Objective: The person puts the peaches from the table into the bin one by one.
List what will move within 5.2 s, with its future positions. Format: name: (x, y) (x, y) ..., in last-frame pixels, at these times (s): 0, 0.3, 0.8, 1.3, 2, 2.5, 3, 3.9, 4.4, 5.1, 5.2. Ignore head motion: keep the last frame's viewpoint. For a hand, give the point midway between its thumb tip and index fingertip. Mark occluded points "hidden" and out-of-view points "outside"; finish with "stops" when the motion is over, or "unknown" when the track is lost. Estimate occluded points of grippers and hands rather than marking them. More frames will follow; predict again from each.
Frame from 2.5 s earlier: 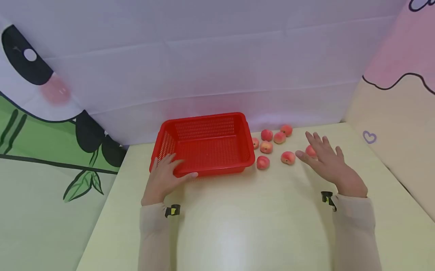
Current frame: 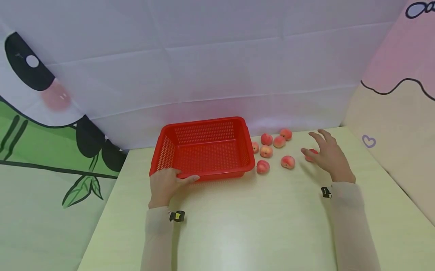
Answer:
right hand: (299, 143) (296, 149) (294, 159) (299, 161) (300, 155) (294, 150) (282, 147) (247, 140) (238, 142) (221, 144) (219, 144)

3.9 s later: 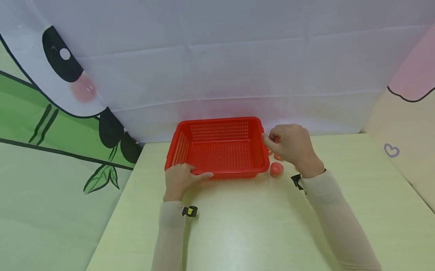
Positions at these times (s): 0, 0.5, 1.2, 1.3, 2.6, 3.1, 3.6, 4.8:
pink-red peach: hidden hidden hidden hidden hidden (217, 133) (217, 139) (212, 145)
right hand: (264, 141) (254, 142) (237, 143) (235, 143) (212, 138) (208, 139) (208, 143) (204, 146)

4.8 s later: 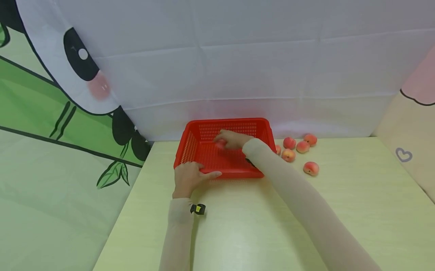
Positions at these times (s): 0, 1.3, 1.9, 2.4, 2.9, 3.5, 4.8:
right hand: (213, 145) (208, 152) (208, 155) (209, 154) (207, 144) (236, 140) (295, 164)

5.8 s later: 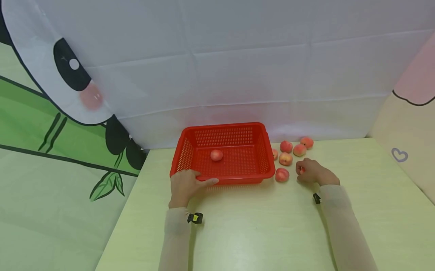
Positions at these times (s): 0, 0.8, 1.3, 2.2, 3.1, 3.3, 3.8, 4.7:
right hand: (294, 176) (299, 174) (296, 174) (298, 170) (283, 154) (271, 148) (237, 137) (222, 132)

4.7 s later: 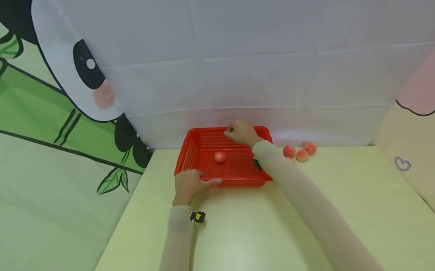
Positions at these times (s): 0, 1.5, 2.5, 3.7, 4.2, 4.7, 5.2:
pink-red peach: hidden (231, 148) (233, 153) (232, 155) stops
right hand: (226, 134) (221, 149) (225, 155) (223, 154) (224, 150) (242, 132) (279, 137)

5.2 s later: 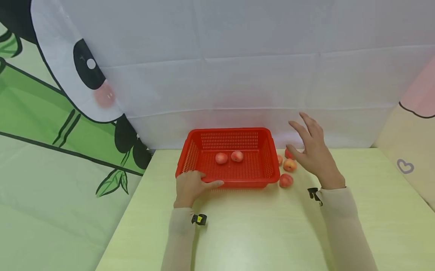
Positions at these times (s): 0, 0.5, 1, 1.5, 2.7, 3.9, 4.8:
right hand: (282, 134) (285, 148) (280, 160) (271, 178) (276, 183) (282, 178) (286, 172)

